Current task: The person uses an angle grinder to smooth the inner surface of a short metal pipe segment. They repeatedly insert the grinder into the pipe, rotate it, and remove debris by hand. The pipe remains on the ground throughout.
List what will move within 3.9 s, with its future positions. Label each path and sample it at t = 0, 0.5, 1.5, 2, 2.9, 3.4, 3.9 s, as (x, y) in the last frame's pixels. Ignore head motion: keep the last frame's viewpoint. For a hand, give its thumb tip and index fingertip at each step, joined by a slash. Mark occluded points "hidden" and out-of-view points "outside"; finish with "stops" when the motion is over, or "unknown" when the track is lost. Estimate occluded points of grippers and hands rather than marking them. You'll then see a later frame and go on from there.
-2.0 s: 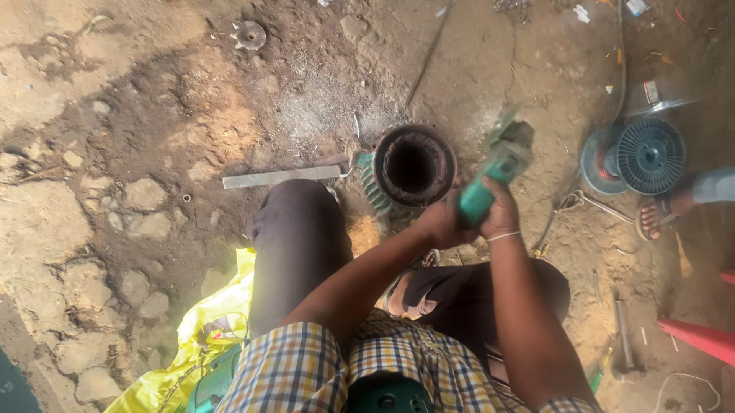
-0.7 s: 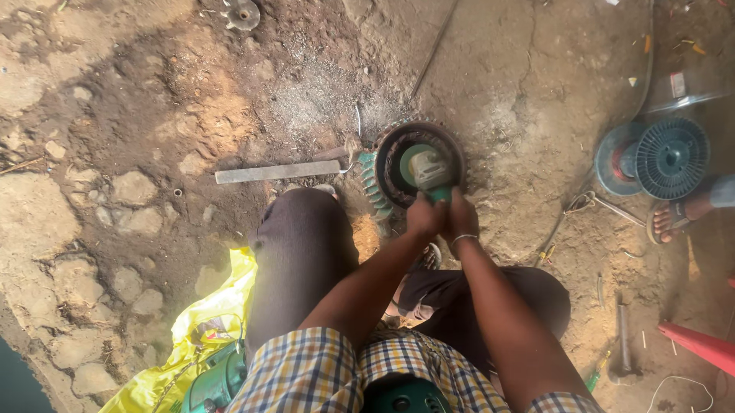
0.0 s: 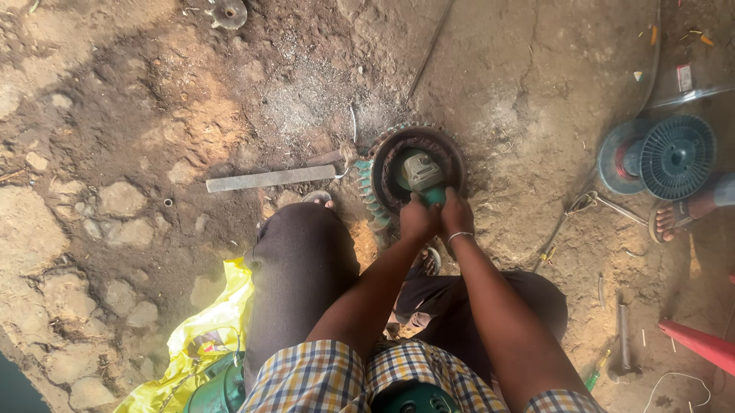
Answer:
green angle grinder: (430, 189) (427, 187) (416, 186) (408, 186) (398, 184) stops
left hand: (437, 204)/(421, 199) (435, 202)/(416, 197) (424, 201)/(409, 199) (414, 199)/(400, 198) (405, 198)/(393, 196) stops
right hand: (440, 198)/(445, 196) (439, 197)/(443, 192) (430, 193)/(432, 185) (421, 194)/(423, 183) (408, 196)/(412, 190) stops

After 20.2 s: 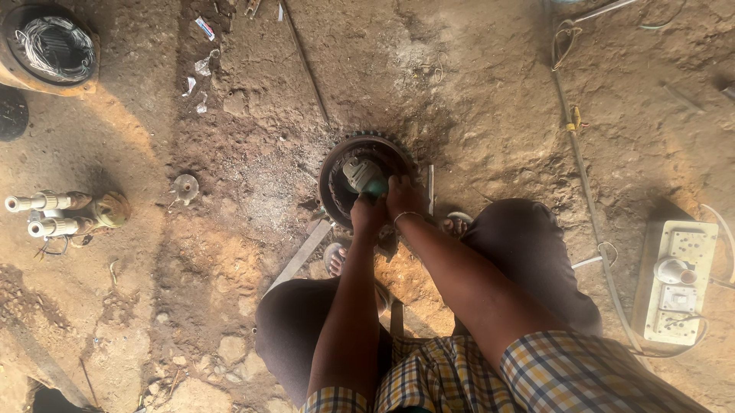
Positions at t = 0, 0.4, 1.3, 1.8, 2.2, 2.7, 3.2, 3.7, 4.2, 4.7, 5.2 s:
green angle grinder: (373, 185) (373, 186) (374, 185) (374, 185) (373, 185) (375, 184) (375, 186) (394, 187) (504, 61) (541, 162) (538, 170)
left hand: (385, 193)/(374, 197) (385, 193)/(375, 197) (386, 192)/(374, 196) (384, 193)/(374, 197) (383, 194)/(373, 197) (386, 193)/(374, 195) (386, 194)/(377, 196) (412, 224)/(417, 216) (512, 144)/(486, 119) (202, 304)/(179, 288) (182, 324)/(185, 307)
right hand: (387, 190)/(394, 182) (387, 192)/(393, 182) (387, 195)/(393, 184) (385, 192)/(393, 181) (385, 194)/(393, 184) (387, 193)/(395, 183) (389, 193)/(394, 183) (396, 205)/(403, 186) (487, 67)/(522, 15) (528, 180)/(540, 175) (535, 189)/(545, 170)

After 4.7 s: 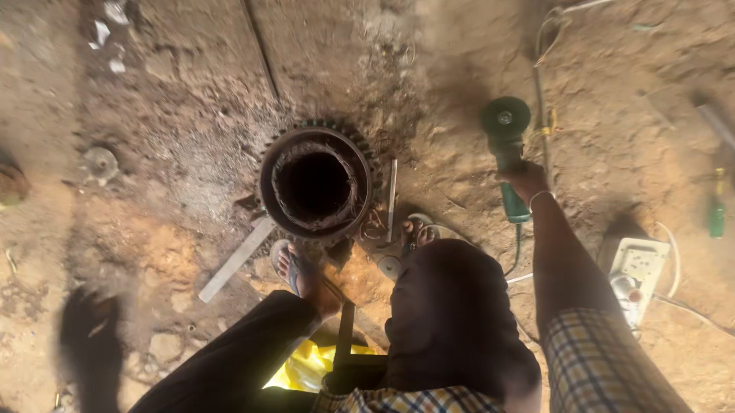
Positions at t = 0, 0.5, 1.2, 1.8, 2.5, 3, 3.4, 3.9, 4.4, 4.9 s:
green angle grinder: (510, 161) (506, 169) (506, 170) (506, 170) (506, 170) (515, 162) (512, 108) (436, 90) (391, 148) (340, 128)
finned metal pipe segment (motor housing): (316, 184) (316, 184) (316, 184) (334, 185) (297, 171) stops
left hand: (120, 305)/(90, 286) (94, 330)/(97, 310) (257, 146)/(253, 153) (309, 214)/(315, 218) (322, 229)/(312, 228) (276, 257)/(269, 252) (398, 216)/(383, 183) (511, 152)/(423, 70) (443, 194)/(399, 163) (379, 145)/(350, 130)
right hand: (495, 177)/(507, 171) (501, 187)/(513, 168) (408, 223)/(413, 220) (389, 209)/(399, 205) (501, 114)/(515, 108) (503, 178)/(515, 178) (499, 129)/(504, 119) outside (463, 49)/(421, 52) (369, 119)/(383, 94)

